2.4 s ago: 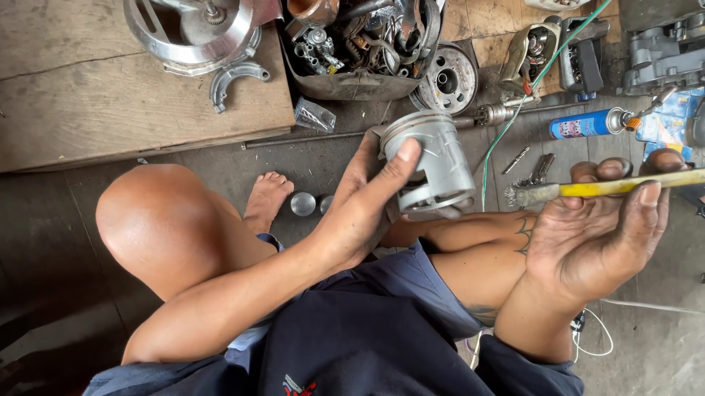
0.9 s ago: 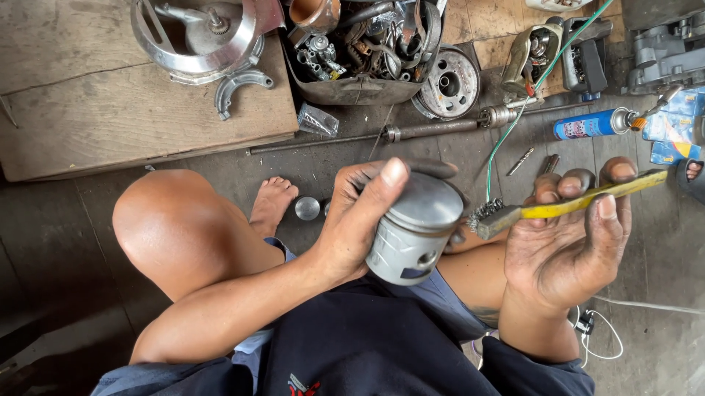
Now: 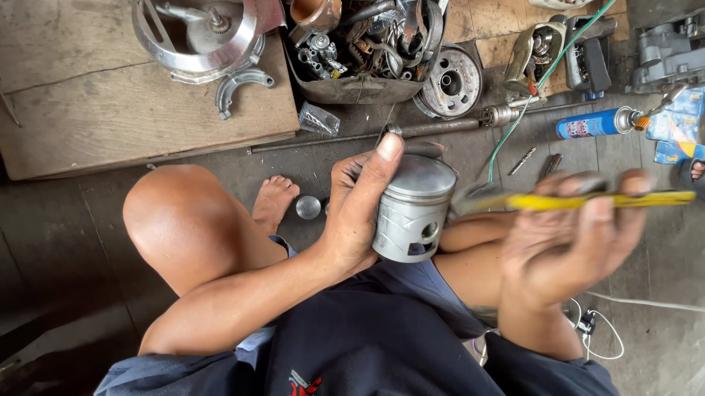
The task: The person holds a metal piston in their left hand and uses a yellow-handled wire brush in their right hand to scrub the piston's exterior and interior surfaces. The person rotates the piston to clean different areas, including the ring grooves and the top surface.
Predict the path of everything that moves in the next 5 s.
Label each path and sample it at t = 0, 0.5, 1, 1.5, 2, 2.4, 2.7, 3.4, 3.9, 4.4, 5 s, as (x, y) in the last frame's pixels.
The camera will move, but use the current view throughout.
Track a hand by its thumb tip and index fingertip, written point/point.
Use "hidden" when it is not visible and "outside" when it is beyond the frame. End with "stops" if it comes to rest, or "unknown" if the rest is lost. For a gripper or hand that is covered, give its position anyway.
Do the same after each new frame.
silver metal piston: (414, 209) (414, 213) (412, 204) (404, 197) (403, 197) (415, 213) (415, 212) (420, 207) (421, 209) (424, 200) (416, 206)
yellow-handled wire brush: (573, 201) (547, 236) (538, 234) (552, 213) (547, 215) (540, 224) (571, 208) (572, 212) (577, 223) (570, 225) (536, 243)
left hand: (394, 142)/(438, 156) (398, 154)/(437, 155) (393, 143)/(431, 148) (372, 126)/(423, 144) (370, 125)/(425, 142) (392, 150)/(440, 159) (396, 149)/(437, 157) (386, 166)/(428, 152) (392, 197)/(414, 158) (400, 186)/(420, 153) (390, 182)/(407, 159)
right hand: (597, 202)/(627, 178) (566, 235)/(591, 207) (550, 233)/(579, 209) (571, 209)/(598, 180) (567, 209)/(588, 191) (565, 217)/(586, 198) (576, 214)/(607, 187) (592, 208)/(618, 190) (597, 226)/(617, 203) (597, 226)/(631, 198) (539, 242)/(572, 232)

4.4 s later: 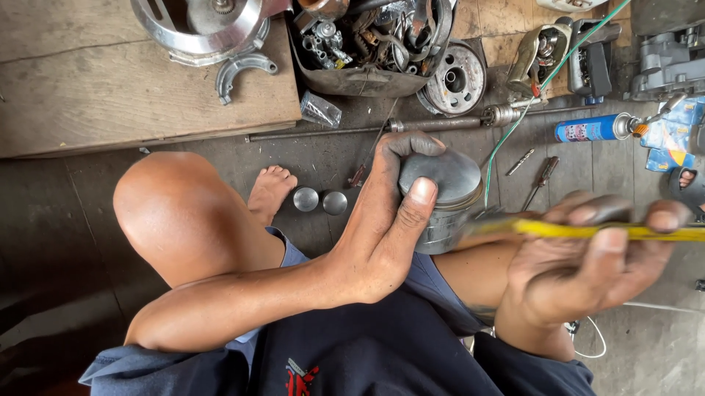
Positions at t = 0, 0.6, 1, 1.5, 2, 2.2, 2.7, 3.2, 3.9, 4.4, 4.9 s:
silver metal piston: (444, 201) (433, 206) (430, 213) (414, 215) (414, 232) (414, 236) (420, 241) (420, 243) (429, 236) (433, 238) (428, 232)
yellow-handled wire brush: (584, 231) (548, 248) (523, 262) (550, 249) (498, 283) (501, 288) (552, 280) (538, 296) (545, 293) (576, 282) (530, 277)
left hand: (422, 186)/(439, 152) (409, 181)/(424, 157) (405, 184)/(424, 159) (379, 183)/(406, 154) (389, 206)/(409, 181) (393, 210)/(411, 186) (400, 215)/(418, 189) (400, 217)/(421, 189) (407, 208)/(427, 185) (416, 202)/(438, 180) (404, 205)/(428, 175)
right hand: (612, 234)/(648, 207) (552, 247)/(586, 238) (511, 263)/(553, 252) (554, 246)/(591, 235) (479, 286)/(524, 271) (479, 289)/(522, 278) (538, 275)/(583, 275) (522, 298)/(571, 284) (528, 294)/(576, 289) (587, 286)/(630, 279) (528, 282)/(563, 266)

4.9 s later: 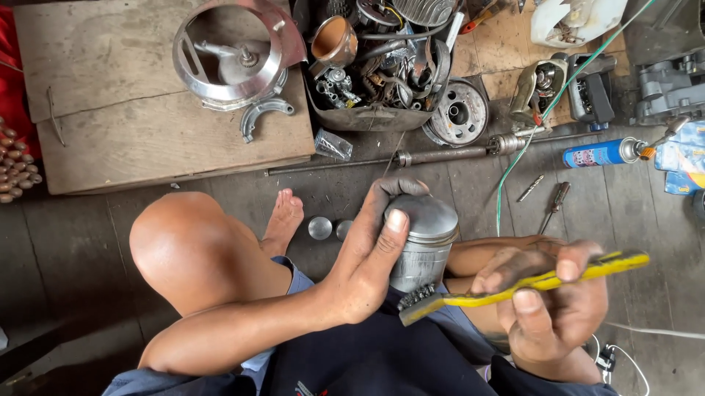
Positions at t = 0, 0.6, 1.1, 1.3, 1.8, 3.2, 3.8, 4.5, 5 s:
silver metal piston: (423, 242) (432, 250) (434, 250) (437, 252) (438, 253) (441, 256) (447, 263) (444, 269) (437, 260)
yellow-handled wire brush: (525, 286) (518, 296) (554, 284) (544, 288) (526, 298) (545, 300) (554, 309) (548, 361) (571, 317)
left hand: (398, 216)/(422, 193) (414, 223)/(434, 205) (415, 220)/(438, 206) (416, 221)/(439, 208) (420, 228)/(442, 211) (425, 228)/(448, 214) (432, 233)/(454, 220) (427, 246)/(452, 228) (415, 229)/(443, 210)
right hand: (524, 291)/(555, 274) (511, 303)/(541, 285) (549, 285)/(586, 270) (533, 291)/(572, 275) (518, 304)/(552, 287) (537, 305)/(576, 294) (544, 313)/(582, 303) (538, 364)/(593, 374) (571, 326)/(614, 321)

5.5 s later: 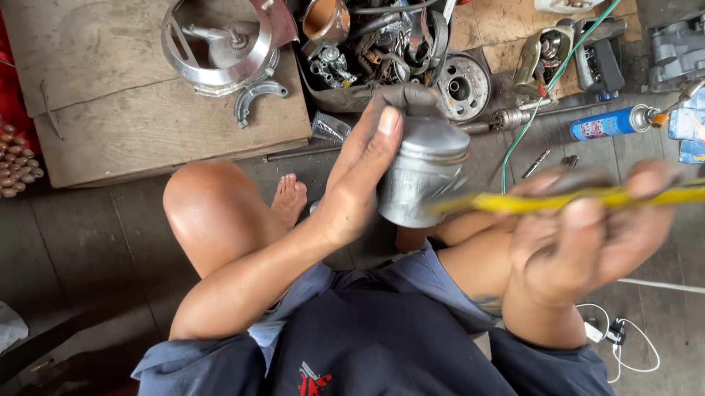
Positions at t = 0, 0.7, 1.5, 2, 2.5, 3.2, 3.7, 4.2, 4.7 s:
silver metal piston: (425, 171) (414, 119) (433, 58) (410, 17) outside (445, 45) (454, 95) (460, 132) (467, 143)
yellow-handled wire brush: (567, 201) (552, 143) (525, 137) (559, 96) (560, 99) (535, 133) (586, 155) (583, 200) (601, 210)
left hand: (394, 117)/(432, 106) (370, 51)/(416, 13) outside outside outside outside (445, 51)/(472, 33) (461, 111)/(478, 75) (467, 127)/(492, 96)
right hand: (586, 202)/(629, 170) (639, 146)/(621, 123) (620, 124)/(590, 103) (636, 132)/(611, 95) (617, 109)/(598, 99) (580, 116)/(607, 98) (637, 148)/(689, 124) (594, 193)/(642, 190) (602, 207)/(677, 191)

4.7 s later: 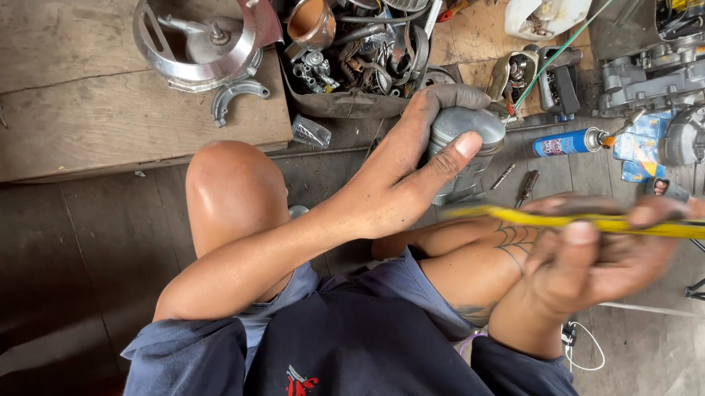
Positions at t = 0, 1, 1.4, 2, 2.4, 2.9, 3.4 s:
silver metal piston: (466, 155) (461, 162) (462, 164) (457, 167) (456, 165) (454, 175) (444, 214)
yellow-handled wire brush: (578, 223) (574, 219) (566, 222) (558, 226) (558, 228) (647, 195) (597, 197)
left hand: (470, 141)/(488, 112) (464, 148)/(476, 117) (464, 146)/(478, 122) (462, 147)/(474, 121) (459, 144)/(473, 118) (471, 165)/(468, 117) (438, 152)/(468, 166)
right hand: (580, 221)/(644, 208) (568, 218)/(680, 203) (563, 221)/(633, 200) (559, 223)/(664, 201) (561, 223)/(604, 218) (699, 210)/outside (625, 194)/(642, 181)

